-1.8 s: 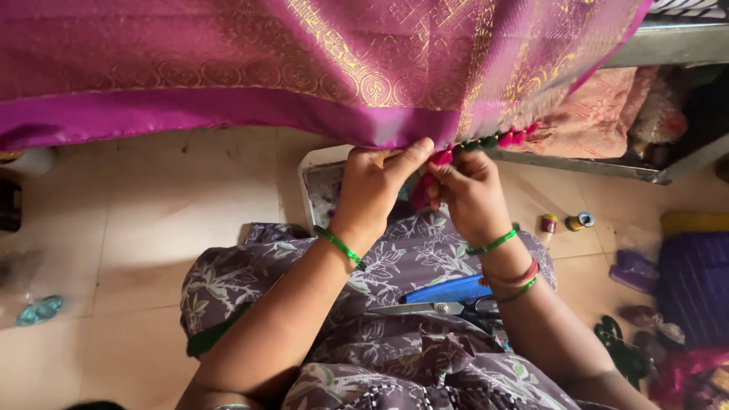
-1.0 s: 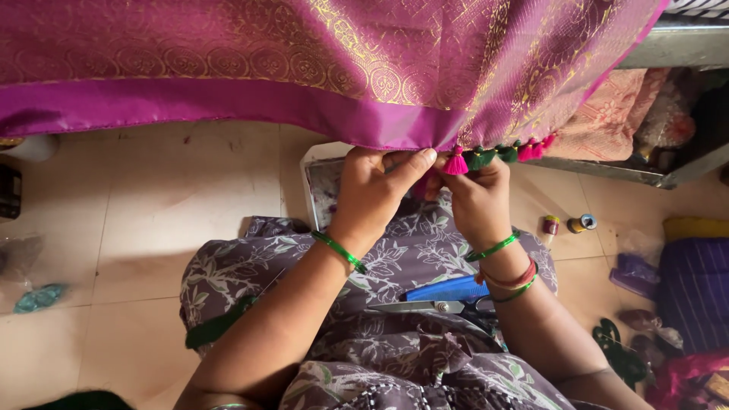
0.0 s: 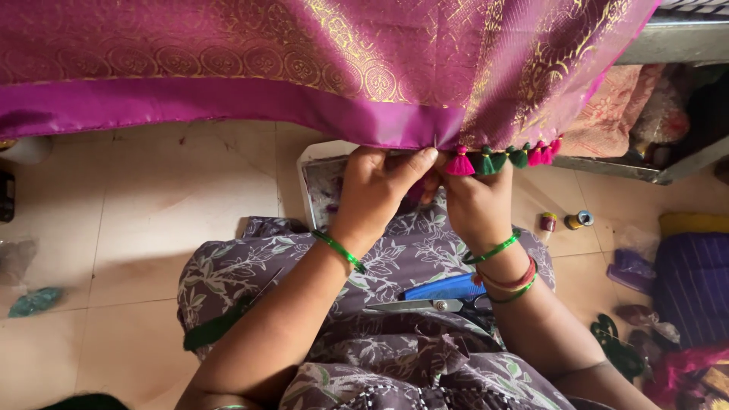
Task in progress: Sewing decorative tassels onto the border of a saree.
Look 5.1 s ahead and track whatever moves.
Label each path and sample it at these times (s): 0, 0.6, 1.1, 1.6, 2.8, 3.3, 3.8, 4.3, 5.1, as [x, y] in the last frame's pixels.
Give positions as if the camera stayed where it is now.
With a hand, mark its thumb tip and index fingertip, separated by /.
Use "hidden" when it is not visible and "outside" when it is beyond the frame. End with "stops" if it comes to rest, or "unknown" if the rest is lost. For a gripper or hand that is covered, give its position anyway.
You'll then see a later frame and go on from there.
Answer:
pink saree with gold pattern: [342, 63] [348, 56] [346, 65] [345, 68] [350, 75] [347, 67] [351, 66] stops
pink tassel thread bundle: [417, 190] [420, 172] [424, 177] [446, 162] [441, 166] [436, 159] [440, 159] [440, 163] [464, 129]
long metal needle: [434, 139] hidden hidden [468, 127] [467, 128] [455, 132] hidden hidden [502, 115]
left hand: [431, 152]/[435, 163] [434, 140]/[438, 152] [436, 132]/[446, 156] [442, 128]/[453, 152] [442, 132]/[452, 156] [437, 129]/[452, 148] [441, 130]/[448, 159] [442, 134]/[457, 155] [442, 148]/[449, 149]
right hand: [435, 158]/[435, 160] [480, 150]/[486, 146] [452, 137]/[461, 127] [492, 110]/[503, 114] [493, 107]/[496, 110] [486, 119]/[495, 120] [462, 128]/[476, 125] [499, 121]/[521, 102] [541, 97]/[549, 101]

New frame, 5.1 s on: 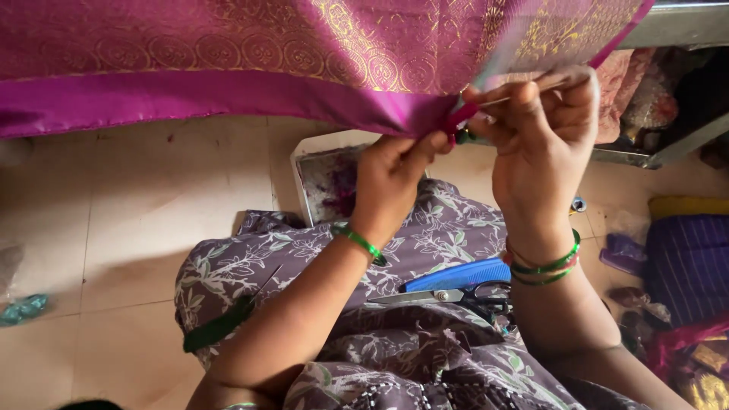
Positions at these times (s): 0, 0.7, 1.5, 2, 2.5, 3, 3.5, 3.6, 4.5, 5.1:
pink tassel thread bundle: [458, 117] [425, 144] [428, 146] [438, 156] [428, 147] [430, 146] [428, 142] [427, 144] [420, 145] [415, 146]
long metal needle: [497, 101] hidden hidden [448, 185] hidden hidden hidden hidden [411, 178] [409, 182]
blue plastic comb: [460, 274] [460, 274] [460, 274] [460, 274] [460, 274] [460, 274] [460, 274] [467, 270] [533, 145] [513, 183]
left hand: [436, 138]/[443, 139] [420, 145]/[433, 150] [431, 119]/[421, 145] [432, 128]/[428, 137] [428, 144]/[442, 149] [419, 142]/[422, 135] [430, 128]/[431, 124] [430, 126]/[431, 121] [426, 113]/[425, 121] [429, 120]/[431, 132]
right hand: [536, 82]/[544, 85] [456, 143]/[432, 153] [450, 163]/[426, 173] [452, 190]/[438, 192] [417, 184]/[420, 171] [442, 133]/[441, 135] [445, 265]/[441, 245] [450, 284]/[443, 261] [478, 152]/[454, 138] [463, 196]/[440, 191]

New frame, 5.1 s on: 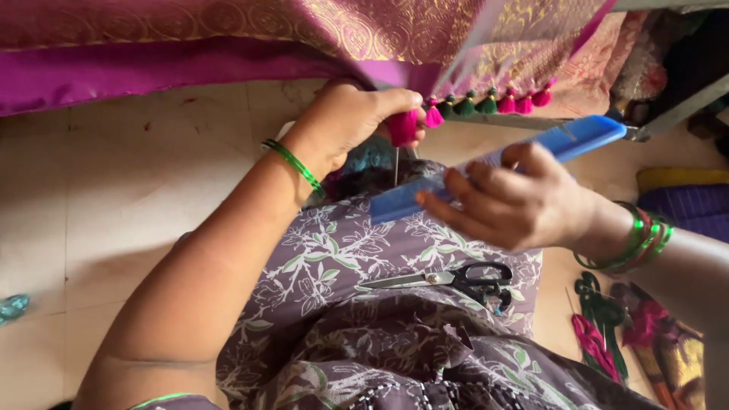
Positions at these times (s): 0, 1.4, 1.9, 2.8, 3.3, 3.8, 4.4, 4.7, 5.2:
pink saree with gold pattern: [330, 39] [332, 37] [341, 34] [321, 28] [321, 31] [322, 29] [330, 29] [322, 31] [320, 27]
pink tassel thread bundle: [402, 128] [408, 126] [419, 130] [415, 121] [415, 124] [419, 110] [414, 114] [413, 118] [411, 124]
long metal needle: [396, 166] [408, 168] [418, 160] hidden hidden hidden [412, 170] stops
blue plastic comb: [498, 169] [498, 166] [542, 144] [381, 277] stops
left hand: [416, 99]/[418, 112] [417, 101]/[418, 118] [422, 112]/[428, 113] [417, 136]/[409, 135] [417, 110]/[409, 122] [415, 105]/[394, 102] [407, 124]/[400, 119] [413, 107]/[409, 122] [405, 113]/[390, 108]
right hand: [453, 179]/[428, 175] [465, 190]/[441, 179] [515, 145]/[555, 135] [436, 107]/[411, 104] [418, 131]/[405, 124] [420, 117]/[404, 126] [423, 113]/[411, 125] [409, 129]/[401, 117] [424, 106]/[417, 106]

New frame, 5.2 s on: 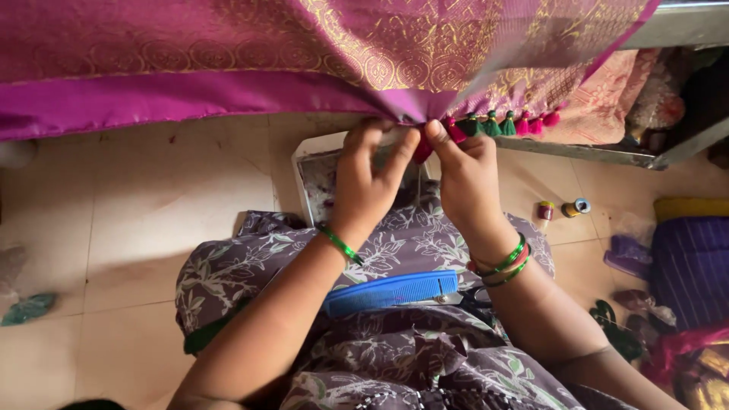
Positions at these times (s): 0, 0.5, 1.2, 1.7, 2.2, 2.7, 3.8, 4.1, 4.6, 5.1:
pink tassel thread bundle: [423, 146] [427, 141] [419, 142] [420, 134] [426, 130] [416, 130] [423, 147] [421, 144] [419, 138] [418, 144]
left hand: [418, 136]/[403, 131] [424, 127]/[418, 139] [417, 138]/[408, 135] [415, 141]/[407, 137] [431, 124]/[408, 137] [420, 142]/[414, 136] [417, 132]/[411, 130] [430, 131]/[432, 138] [421, 147]/[415, 138] [426, 131]/[429, 140]
right hand: [435, 130]/[429, 129] [431, 153]/[429, 138] [431, 173]/[424, 146] [429, 134]/[409, 122] [427, 143]/[418, 136] [432, 119]/[418, 122] [432, 126]/[420, 139] [432, 147]/[421, 144] [430, 113]/[421, 115] [432, 141]/[415, 140]

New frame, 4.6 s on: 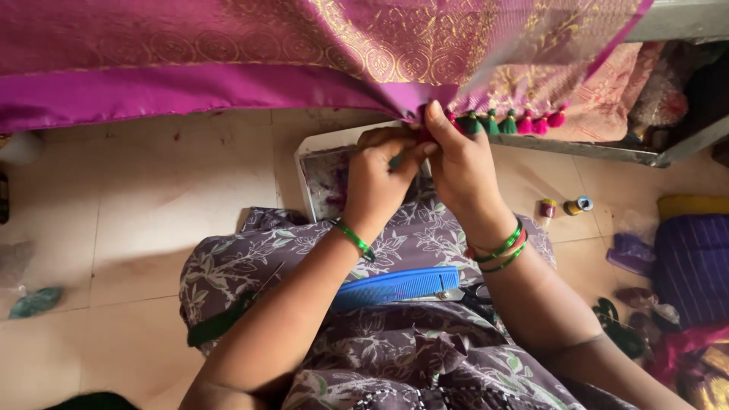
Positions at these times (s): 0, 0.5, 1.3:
pink tassel thread bundle: [424, 133] [423, 139] [421, 148]
left hand: [426, 143]/[420, 134] [431, 126]/[434, 136] [415, 129]/[409, 128]
right hand: [436, 108]/[426, 111] [437, 137]/[419, 136] [434, 126]/[420, 132]

